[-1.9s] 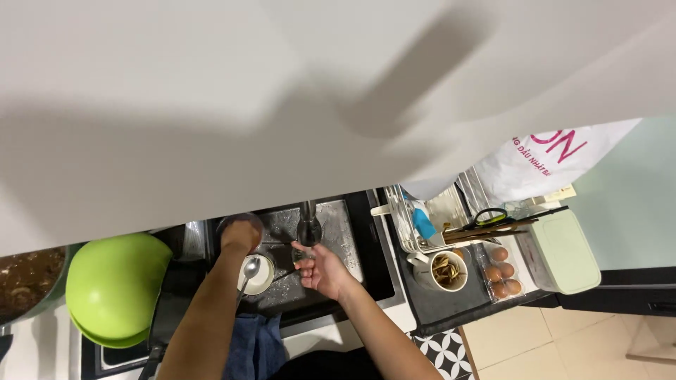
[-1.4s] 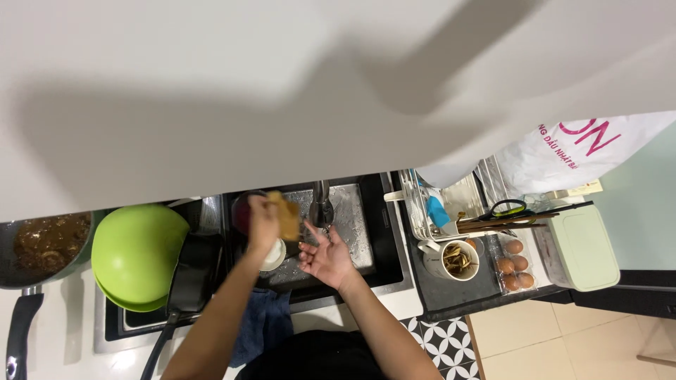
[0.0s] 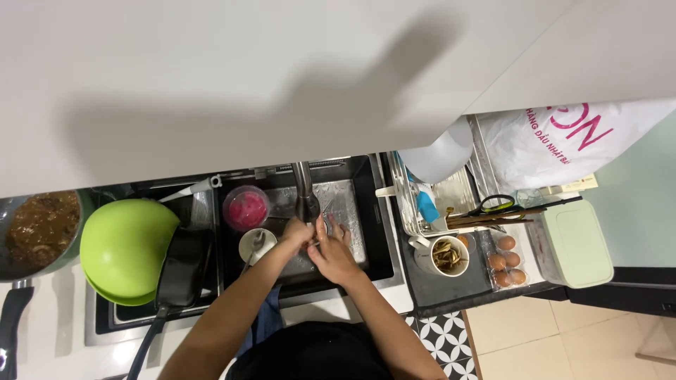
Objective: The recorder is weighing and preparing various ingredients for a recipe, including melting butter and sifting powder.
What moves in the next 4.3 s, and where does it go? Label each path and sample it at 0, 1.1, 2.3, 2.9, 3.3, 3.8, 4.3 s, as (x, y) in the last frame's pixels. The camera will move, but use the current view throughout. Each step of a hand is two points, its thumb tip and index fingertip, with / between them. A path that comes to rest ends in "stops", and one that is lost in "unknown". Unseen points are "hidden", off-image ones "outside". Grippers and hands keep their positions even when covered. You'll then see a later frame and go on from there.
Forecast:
yellow-orange sponge: hidden (300, 229) (246, 200) (236, 209) stops
blue hand towel: hidden hidden hidden hidden hidden (382, 108) (366, 78)
left hand: (314, 224)/(313, 226) (297, 213)/(307, 222) (272, 215)/(266, 221) (270, 203)/(271, 198) (281, 224)/(277, 211) (392, 196)/(365, 140) (355, 180)/(349, 176)
right hand: (307, 250)/(319, 216) (313, 222)/(314, 222) (298, 225)/(302, 230) (310, 212)/(315, 201) (320, 99)/(325, 89) (395, 183)/(367, 145) (358, 151)/(356, 151)

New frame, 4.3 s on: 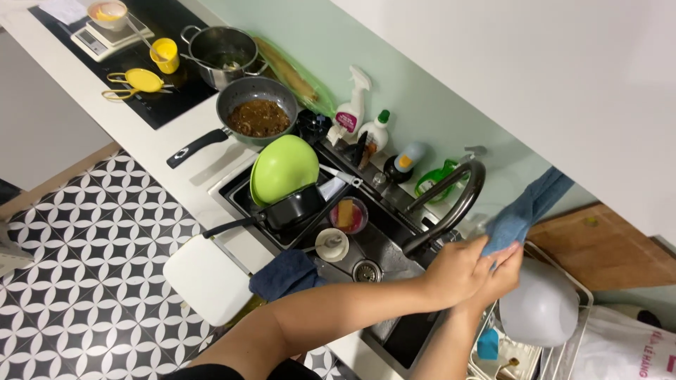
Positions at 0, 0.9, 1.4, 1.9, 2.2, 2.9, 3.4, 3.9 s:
blue hand towel: (518, 220) (580, 174) stops
left hand: (494, 258)/(488, 254) (298, 304)/(306, 271) unknown
right hand: (504, 246)/(499, 246) outside outside outside outside unknown

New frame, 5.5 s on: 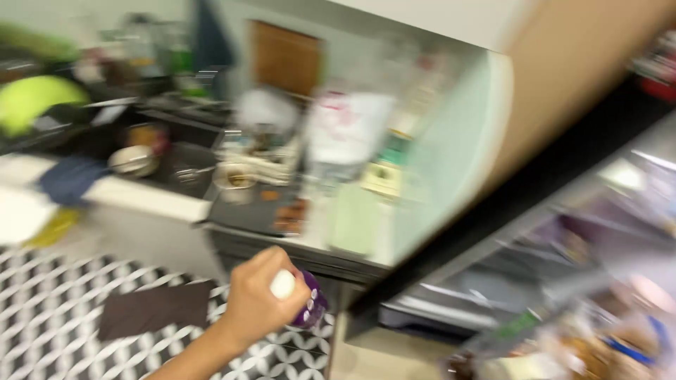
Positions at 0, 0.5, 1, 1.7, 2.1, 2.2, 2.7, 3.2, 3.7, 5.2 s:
purple whipping cream bottle: (305, 301) outside outside outside outside outside outside outside outside outside
white bottle cap: (282, 284) outside outside outside outside outside outside outside outside outside
left hand: (301, 279)/(289, 276) outside outside outside outside outside outside outside outside outside

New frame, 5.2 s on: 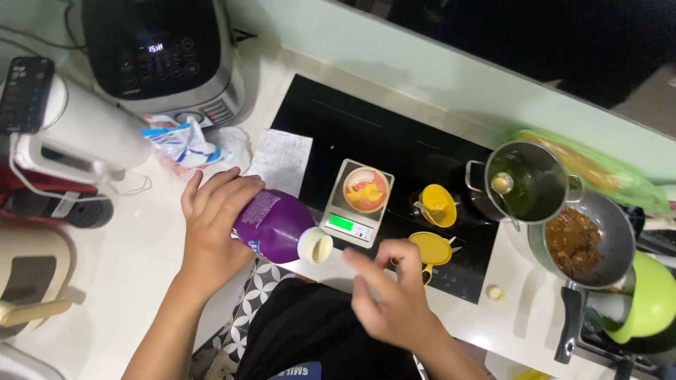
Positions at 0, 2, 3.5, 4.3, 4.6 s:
purple whipping cream bottle: (272, 225) (206, 203) (344, 256) (346, 265) (345, 264)
left hand: (270, 224)/(259, 185) (246, 229)/(201, 185) (341, 280)/(339, 232) (340, 286)/(336, 241) (337, 287)/(336, 240)
right hand: (363, 279)/(351, 249) outside (436, 329)/(446, 320) (433, 325)/(445, 315) (410, 330)/(412, 337)

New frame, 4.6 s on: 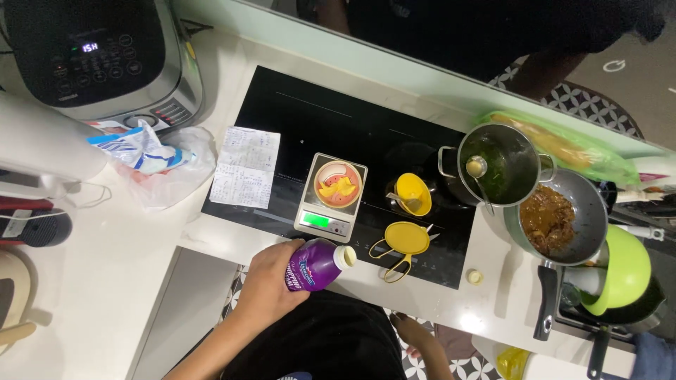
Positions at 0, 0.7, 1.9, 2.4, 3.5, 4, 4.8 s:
purple whipping cream bottle: (313, 266) (284, 212) (272, 193) (275, 190) stops
left hand: (307, 290)/(302, 242) (286, 234)/(276, 187) (267, 209)/(286, 169) (264, 197)/(291, 168) (272, 190)/(296, 166) (272, 207)/(291, 169) (270, 191)/(297, 167)
right hand: (392, 320)/(396, 326) (385, 310)/(372, 318) (382, 316)/(380, 329) (384, 315)/(380, 328) (384, 316)/(382, 331) (385, 318)/(384, 332) (380, 319)/(383, 319)

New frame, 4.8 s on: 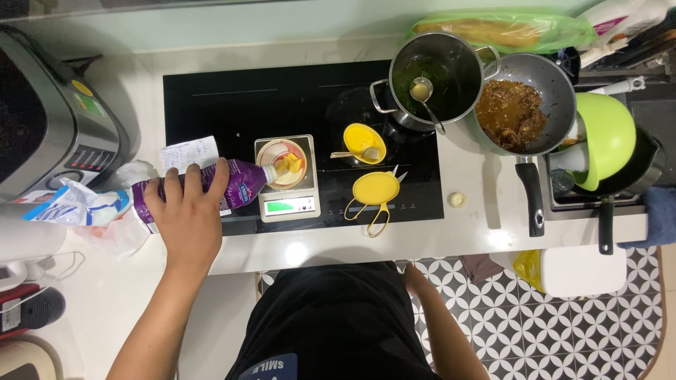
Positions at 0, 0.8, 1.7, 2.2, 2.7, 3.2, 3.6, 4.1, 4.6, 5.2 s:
purple whipping cream bottle: (209, 190) (211, 192) (211, 188) (213, 189) (230, 187) (283, 215) (359, 261) (596, 375) outside outside
white bottle cap: (456, 198) (459, 200) (431, 199) (418, 198) (406, 196) (342, 177) (400, 242) (557, 344) (654, 299) outside
left hand: (203, 193)/(218, 159) (207, 203)/(218, 164) (207, 192)/(223, 157) (204, 193)/(220, 157) (231, 215)/(215, 166) (292, 249)/(270, 187) (351, 289)/(367, 224) outside/(612, 360) outside outside
right hand: (396, 268)/(400, 267) (442, 197)/(471, 194) (435, 204)/(441, 194) (430, 200)/(419, 188) (411, 203)/(405, 187) (343, 192)/(336, 171) (424, 272)/(420, 245) outside outside outside

